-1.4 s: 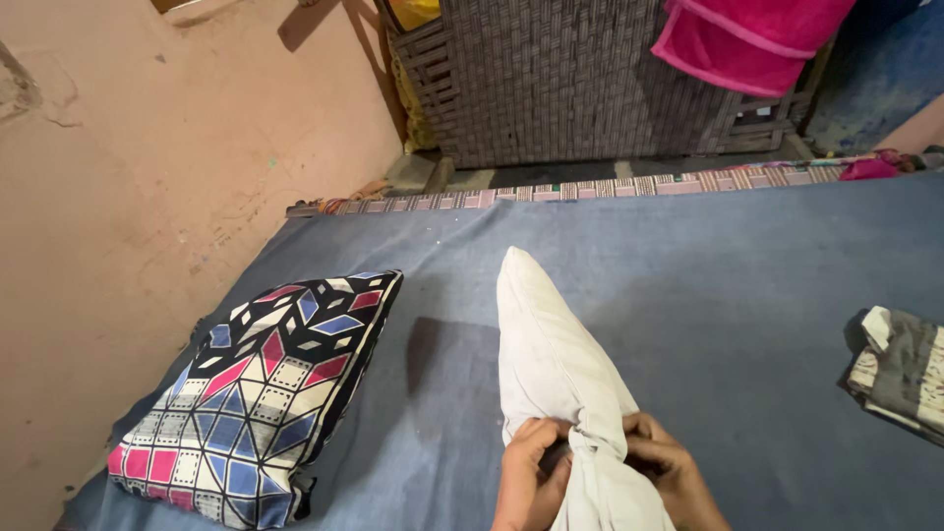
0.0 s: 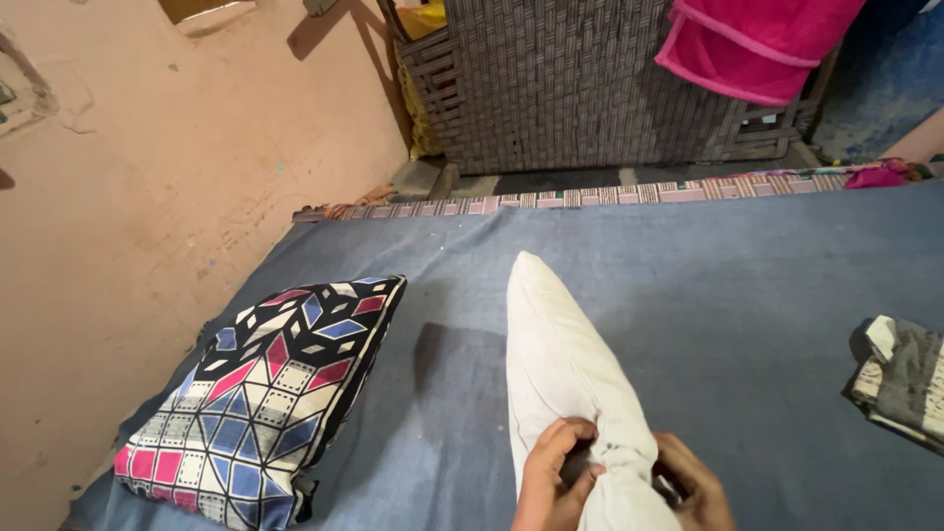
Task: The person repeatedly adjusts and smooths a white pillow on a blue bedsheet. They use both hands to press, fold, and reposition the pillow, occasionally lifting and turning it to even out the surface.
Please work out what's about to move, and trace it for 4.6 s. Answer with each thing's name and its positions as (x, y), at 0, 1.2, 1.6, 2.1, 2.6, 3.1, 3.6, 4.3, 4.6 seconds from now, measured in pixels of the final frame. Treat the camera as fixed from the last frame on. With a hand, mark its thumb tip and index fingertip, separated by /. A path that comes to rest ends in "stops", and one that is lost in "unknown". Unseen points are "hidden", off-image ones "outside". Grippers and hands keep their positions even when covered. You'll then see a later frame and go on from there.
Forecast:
white pillow: (578, 398) (576, 400) (586, 406) (586, 403) (593, 409) (602, 412) (598, 413) (593, 408) (617, 417)
left hand: (599, 471)/(591, 445) (593, 472)/(580, 454) (573, 484)/(566, 459) (578, 472)/(566, 454) (582, 487)/(568, 469) (585, 498)/(584, 492) (576, 492)/(570, 495) (595, 481)/(585, 445) (555, 487)/(547, 478)
right hand: (635, 479)/(641, 444) (637, 497)/(626, 464) (683, 498)/(686, 468) (695, 498)/(694, 464) (704, 494)/(713, 458) (718, 477)/(711, 456) (705, 464)/(722, 439) (644, 520)/(643, 490) (737, 489)/(760, 474)

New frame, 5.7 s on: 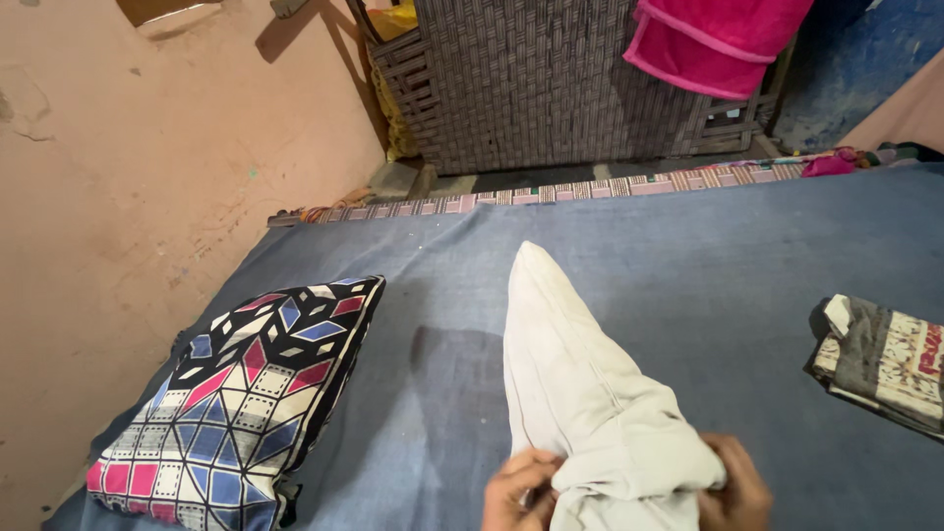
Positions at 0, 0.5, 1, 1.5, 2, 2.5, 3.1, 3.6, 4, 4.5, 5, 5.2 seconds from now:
white pillow: (587, 398) (581, 400) (579, 401) (577, 401) (564, 401) (569, 398) (583, 402) (578, 400) (568, 395) (576, 397) (581, 407) (565, 402)
left hand: (568, 482)/(563, 473) (541, 473)/(535, 458) (549, 476)/(544, 466) (580, 501)/(572, 493) (569, 484)/(559, 474) (566, 484)/(563, 458) (583, 506)/(580, 489) (591, 490)/(581, 474) (595, 489)/(582, 451) (594, 495)/(585, 465) (572, 505)/(562, 490) (573, 505)/(573, 465)
right hand: (674, 465)/(689, 441) (662, 457)/(677, 437) (677, 461)/(688, 434) (664, 476)/(664, 442) (636, 489)/(646, 455) (632, 480)/(646, 446) (650, 456)/(667, 422) (647, 478)/(655, 437) (639, 491)/(643, 442) (663, 468)/(672, 429) (704, 440)/(722, 432) (653, 491)/(653, 446)

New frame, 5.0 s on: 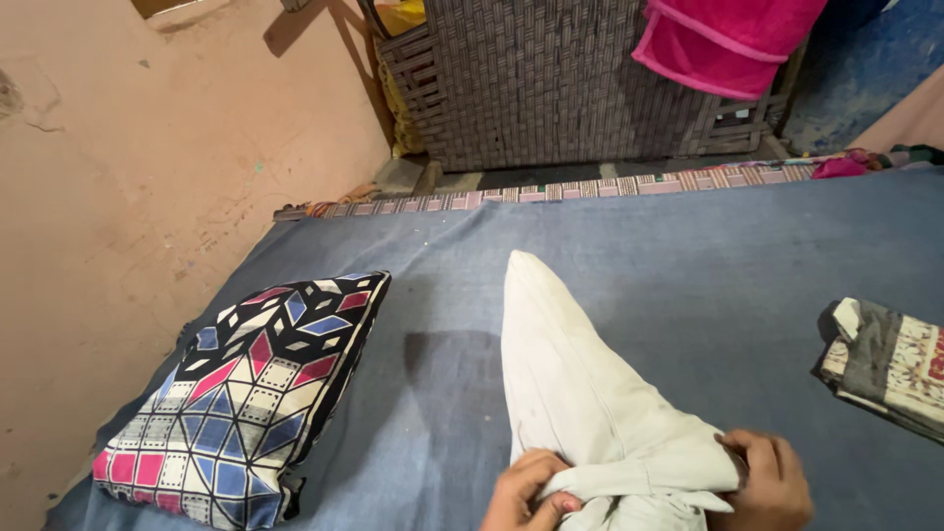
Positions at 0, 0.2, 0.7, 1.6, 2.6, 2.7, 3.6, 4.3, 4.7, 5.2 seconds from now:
white pillow: (587, 407) (571, 402) (570, 395) (570, 393) (588, 401) (573, 394) (579, 404) (565, 399) (563, 396) (555, 397)
left hand: (578, 505)/(568, 490) (580, 505)/(580, 465) (531, 432)/(524, 413) (598, 508)/(589, 447) (541, 483)/(544, 462) (568, 505)/(576, 454) (571, 495)/(573, 459) (588, 487)/(596, 463) (590, 478)/(590, 467) (590, 476)/(569, 451)
right hand: (711, 442)/(730, 434) (659, 493)/(659, 448) (667, 503)/(661, 461) (656, 515)/(639, 488) (700, 471)/(711, 441) (646, 487)/(647, 452) (663, 493)/(673, 439) (629, 499)/(636, 463) (615, 500)/(624, 463) (625, 492)/(623, 459)

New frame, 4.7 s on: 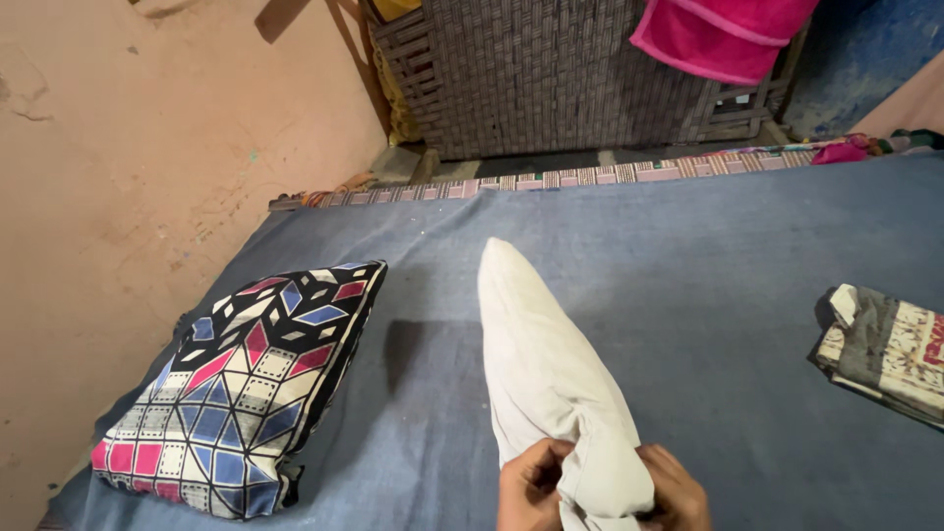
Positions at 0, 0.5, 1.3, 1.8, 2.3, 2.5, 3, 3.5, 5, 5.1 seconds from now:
white pillow: (558, 391) (550, 392) (561, 387) (565, 394) (571, 399) (584, 400) (583, 400) (583, 401) (469, 463) (468, 459)
left hand: (584, 473)/(585, 462) (584, 471)/(563, 447) (581, 494)/(575, 460) (601, 499)/(591, 458) (598, 492)/(601, 461) (589, 499)/(588, 477) (570, 500)/(573, 480) (575, 497)/(576, 475) (319, 466)/(357, 462) (357, 451)/(377, 439)
right hand: (610, 495)/(619, 458) (619, 487)/(618, 454) (644, 475)/(649, 446) (639, 482)/(637, 448) (638, 474)/(642, 448) (692, 447)/(695, 422) (692, 449)/(698, 420) (682, 451)/(687, 421) (568, 457)/(579, 429) (572, 462)/(577, 442)

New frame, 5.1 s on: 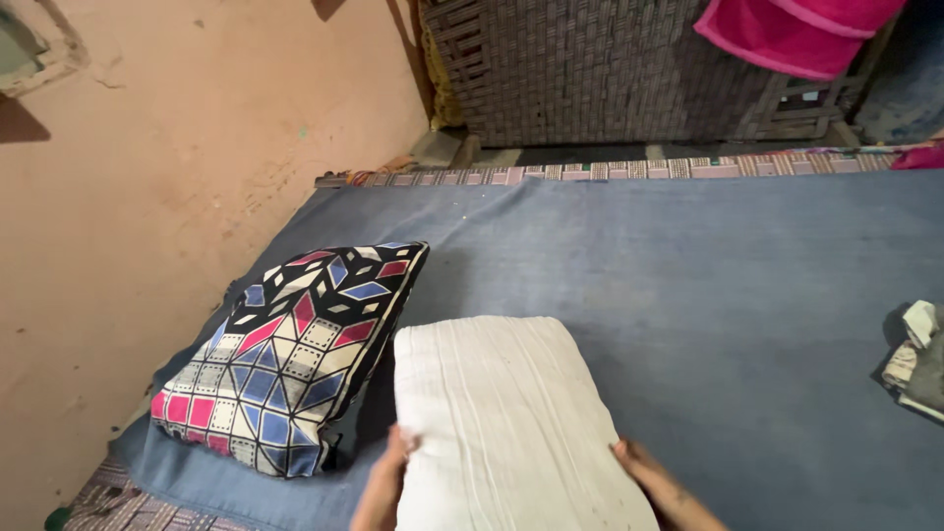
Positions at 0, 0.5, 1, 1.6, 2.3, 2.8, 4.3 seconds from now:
white pillow: (509, 435) (652, 374) (660, 381) (682, 392) (676, 379) stops
left hand: (404, 416)/(420, 407) (548, 349)/(520, 325) (587, 462)/(573, 423) (606, 469)/(608, 442) (564, 438)/(576, 434) (571, 454)/(575, 443) (606, 467)/(607, 444)
right hand: (616, 449)/(620, 430) (720, 369)/(776, 332) (666, 449)/(682, 408) (635, 506)/(624, 442) (632, 442)/(640, 432) (575, 506)/(585, 493) (639, 454)/(626, 440)

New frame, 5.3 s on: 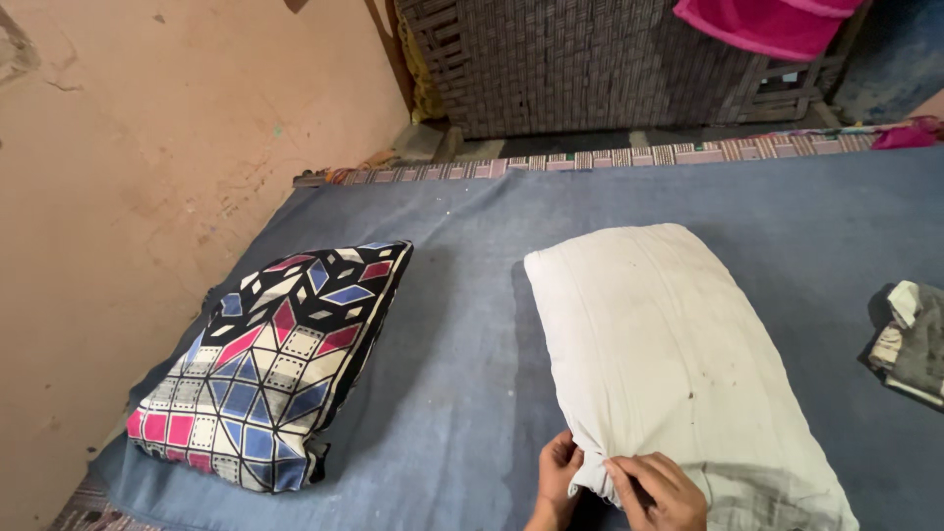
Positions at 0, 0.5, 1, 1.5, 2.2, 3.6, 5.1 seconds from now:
white pillow: (671, 376) (668, 378) (672, 380) (669, 376) (673, 379) (584, 394) (667, 375)
left hand: (586, 445)/(591, 434) (599, 460)/(607, 448) (589, 449)/(589, 427) (596, 431)/(601, 419) (602, 434)/(608, 426) (485, 447)/(491, 440) (606, 443)/(610, 429)
right hand: (614, 467)/(620, 461) (621, 466)/(625, 440) (615, 512)/(617, 491) (611, 442)/(616, 414) (624, 446)/(636, 431) (533, 450)/(547, 436) (654, 460)/(660, 433)

